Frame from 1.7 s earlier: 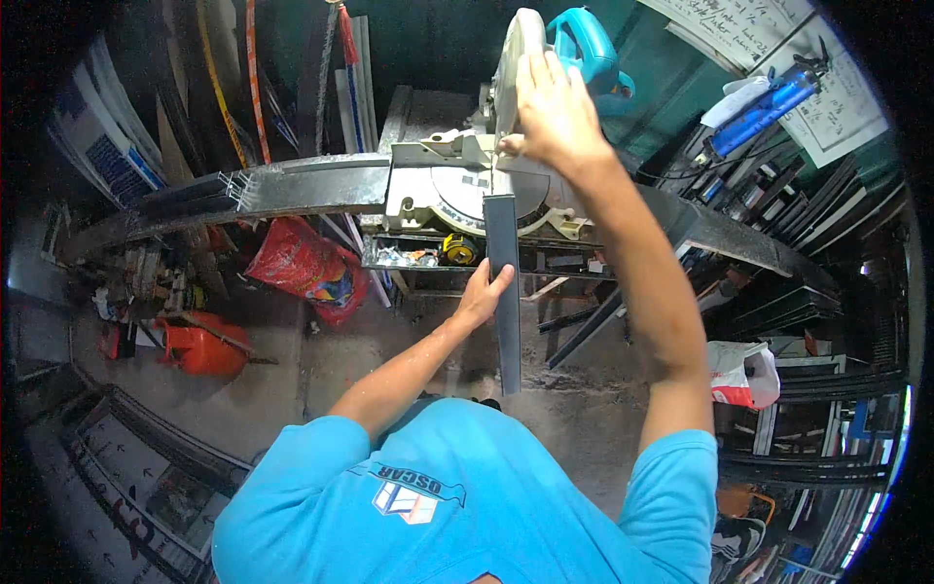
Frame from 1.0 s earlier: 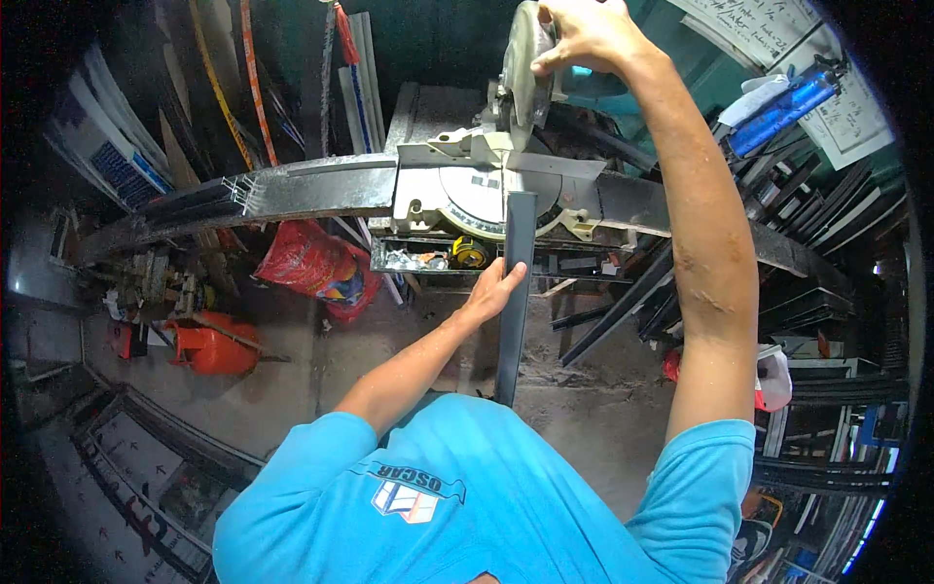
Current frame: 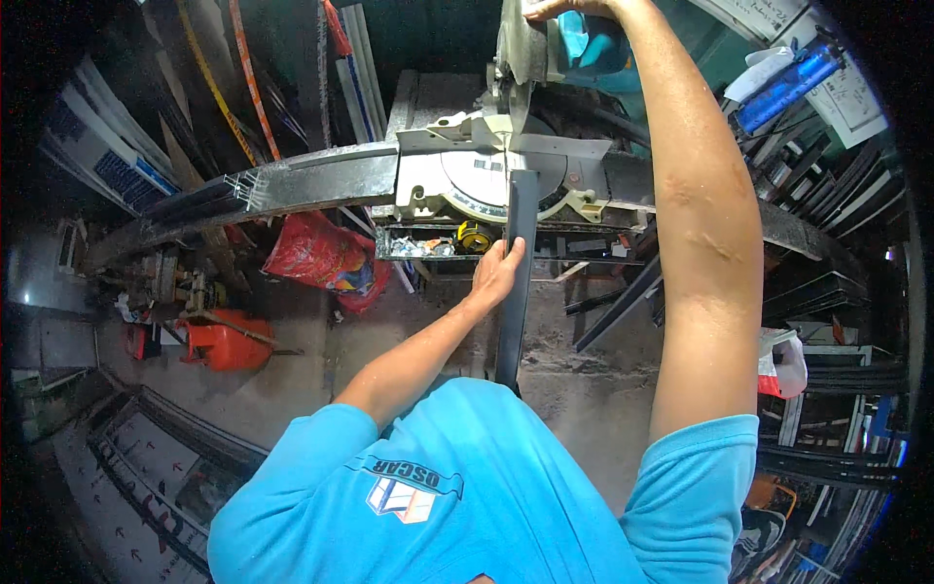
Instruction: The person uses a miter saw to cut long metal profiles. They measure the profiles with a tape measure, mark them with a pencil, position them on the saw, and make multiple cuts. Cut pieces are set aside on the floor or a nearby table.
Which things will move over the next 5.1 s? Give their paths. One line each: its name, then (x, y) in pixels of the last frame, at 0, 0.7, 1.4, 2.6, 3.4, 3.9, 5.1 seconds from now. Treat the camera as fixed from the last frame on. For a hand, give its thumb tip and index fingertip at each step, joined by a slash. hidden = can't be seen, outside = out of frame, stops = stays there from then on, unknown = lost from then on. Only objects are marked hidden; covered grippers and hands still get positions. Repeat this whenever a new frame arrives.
miter saw with teal handle: (536, 47) (537, 72) (539, 67) (540, 80) (541, 88) stops
right hand: (533, 18)/outside (532, 64)/(585, 13) (535, 56)/(586, 7) (534, 75)/(590, 23) (533, 83)/(587, 34) (527, 90)/(587, 30) (528, 98)/(590, 39)

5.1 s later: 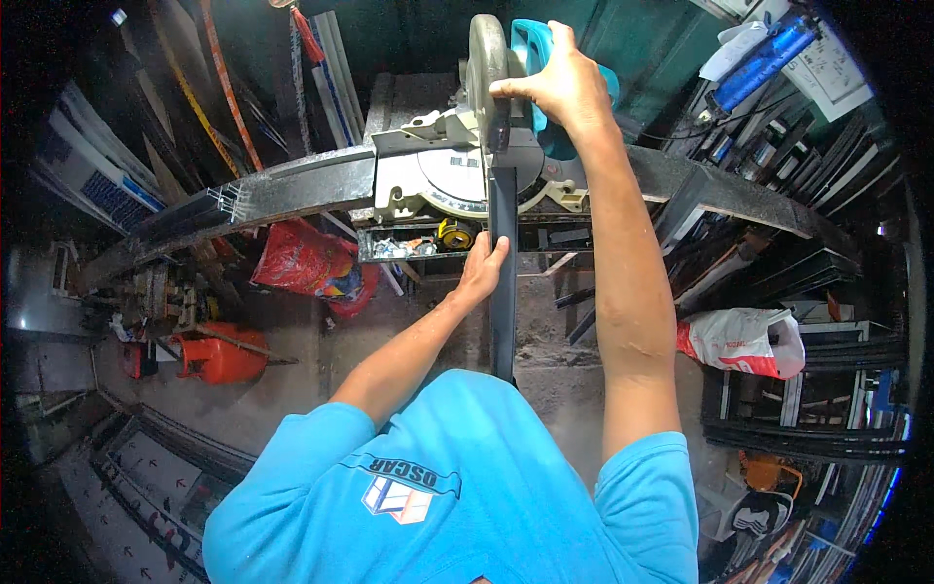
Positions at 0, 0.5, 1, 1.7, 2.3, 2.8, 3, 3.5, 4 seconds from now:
dark gray metal profile: (504, 270) (504, 270) (504, 270) (504, 270) (504, 270) (503, 270) (502, 271) (401, 270) (324, 312)
miter saw with teal handle: (508, 85) (507, 88) (509, 91) (508, 97) (510, 98) (509, 90) (507, 69) (514, 57) (507, 51)
left hand: (504, 237)/(498, 240) (505, 237)/(498, 240) (505, 238)/(498, 241) (504, 236)/(498, 241) (504, 237)/(497, 240) (504, 237)/(498, 241) (502, 237)/(497, 242) (366, 258)/(391, 250) (320, 290)/(317, 290)
right hand: (496, 91)/(556, 27) (494, 97)/(556, 34) (496, 103)/(557, 38) (498, 114)/(559, 46) (495, 118)/(559, 53) (492, 101)/(556, 37) (496, 67)/(552, 10) (500, 3)/outside (446, 219)/(447, 213)

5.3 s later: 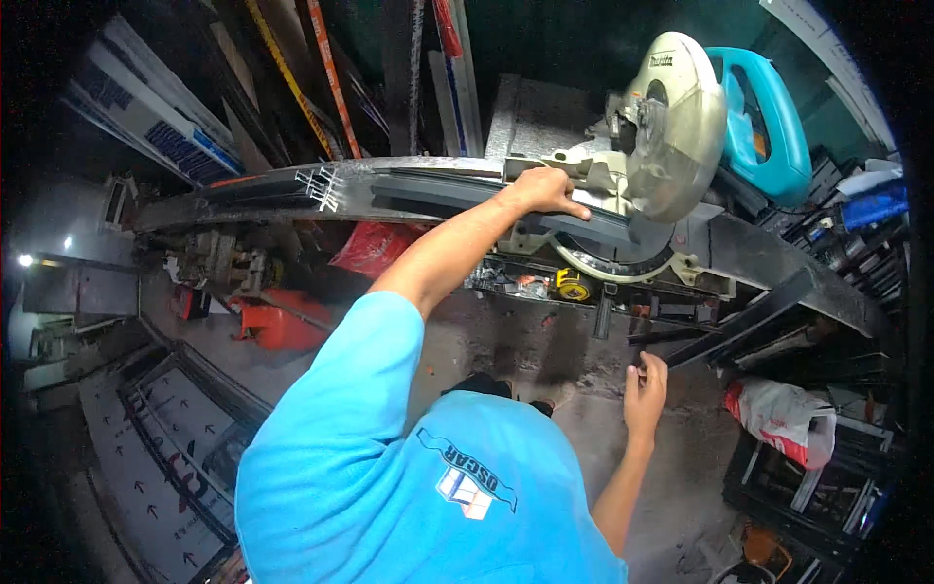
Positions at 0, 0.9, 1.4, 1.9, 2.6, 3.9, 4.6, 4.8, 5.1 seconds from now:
dark gray metal profile: (501, 200) (492, 187) stops
miter saw with teal handle: (690, 128) (663, 146) (653, 153) (668, 156) (690, 161) (684, 174) stops
left hand: (581, 217)/(551, 199) (531, 199)/(530, 177) (536, 199)/(527, 172) (536, 198)/(532, 172) (544, 186)/(543, 172) stops

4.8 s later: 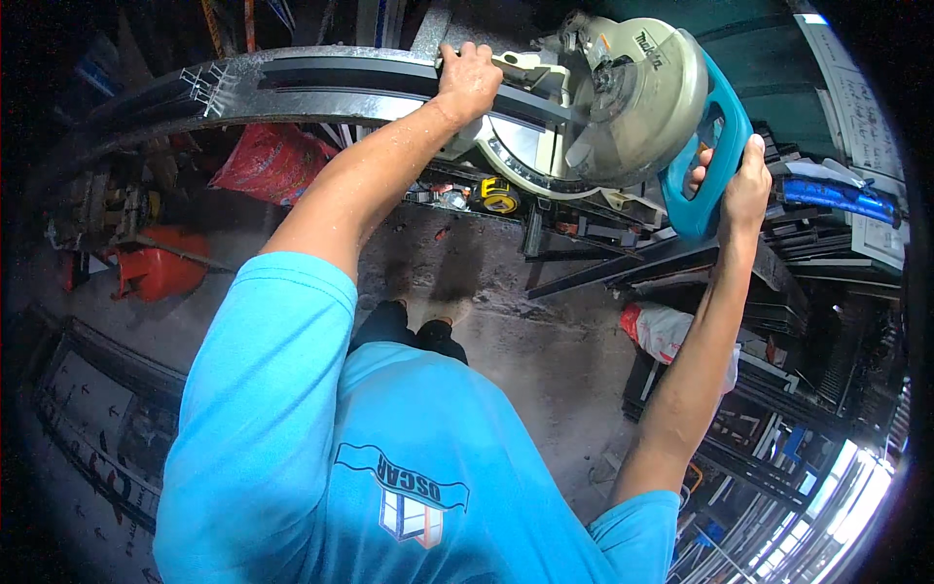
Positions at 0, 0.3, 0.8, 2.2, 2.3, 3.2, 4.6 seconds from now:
dark gray metal profile: (419, 79) (418, 79) (418, 79) (418, 81) (418, 81) (419, 82) (380, 89)
left hand: (479, 87)/(482, 78) (477, 91)/(482, 80) (478, 89)/(481, 77) (476, 95)/(477, 76) (476, 96)/(477, 76) (476, 87)/(479, 75) (426, 109)/(420, 83)
right hand: (755, 135)/(712, 144) (757, 129)/(717, 139) (758, 138)/(710, 147) (754, 138)/(709, 149) (753, 138)/(708, 149) (748, 142)/(705, 151) (760, 110)/(711, 115)

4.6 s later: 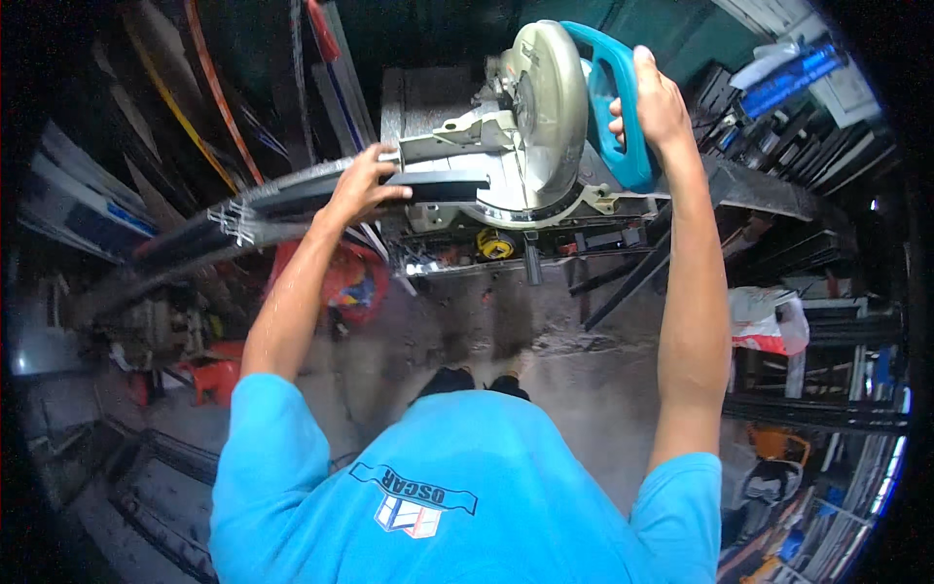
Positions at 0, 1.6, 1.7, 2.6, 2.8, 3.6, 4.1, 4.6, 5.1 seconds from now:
dark gray metal profile: (365, 190) (361, 213) (374, 206) (387, 176) (394, 167) (406, 167) (398, 172) stops
miter saw with teal handle: (562, 111) (553, 92) (563, 91) (561, 87) (569, 94) (565, 96) (561, 98) (570, 108) (568, 109)
left hand: (406, 193)/(395, 174) (293, 175)/(297, 178) (299, 179)/(302, 181) (433, 180)/(440, 158) (439, 173)/(442, 151) (440, 173)/(436, 152) (442, 169)/(440, 151) stops
right hand: (643, 49)/(619, 83) (603, 26)/(636, 35) (603, 19)/(638, 30) outside/(614, 28) outside/(621, 29) outside/(599, 38) (640, 33)/(628, 85) (662, 70)/(635, 98) (657, 69)/(632, 96)

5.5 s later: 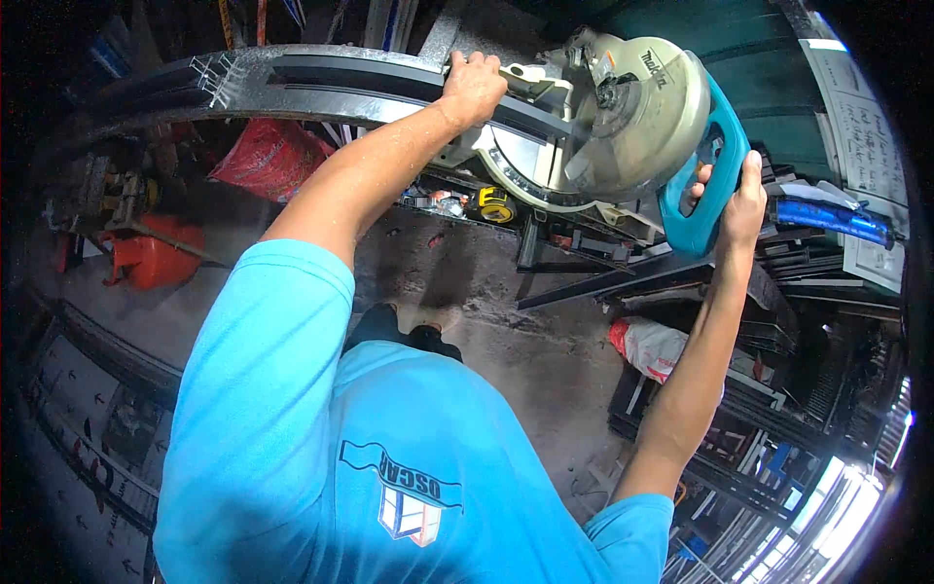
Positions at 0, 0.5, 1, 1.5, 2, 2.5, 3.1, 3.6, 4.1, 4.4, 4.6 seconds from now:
dark gray metal profile: (423, 83) (423, 84) (425, 82) (426, 83) (424, 86) (426, 85) (428, 85) (426, 84) (414, 86) (387, 103) (383, 106)
left hand: (478, 100)/(485, 90) (475, 103)/(484, 89) (477, 102)/(485, 88) (478, 103)/(485, 91) (478, 100)/(484, 90) (476, 102)/(482, 90) (475, 103)/(482, 88) (474, 101)/(481, 88) (461, 106)/(470, 89) (434, 127)/(433, 103) (428, 132)/(424, 106)
right hand: (756, 152)/(715, 155) (756, 153)/(716, 150) (756, 154)/(709, 162) (751, 156)/(713, 158) (753, 157)/(707, 165) (751, 159)/(703, 169) (747, 157)/(700, 168) (744, 159)/(698, 167) (744, 151)/(700, 156) (760, 125)/(712, 137) (759, 130)/(737, 135)

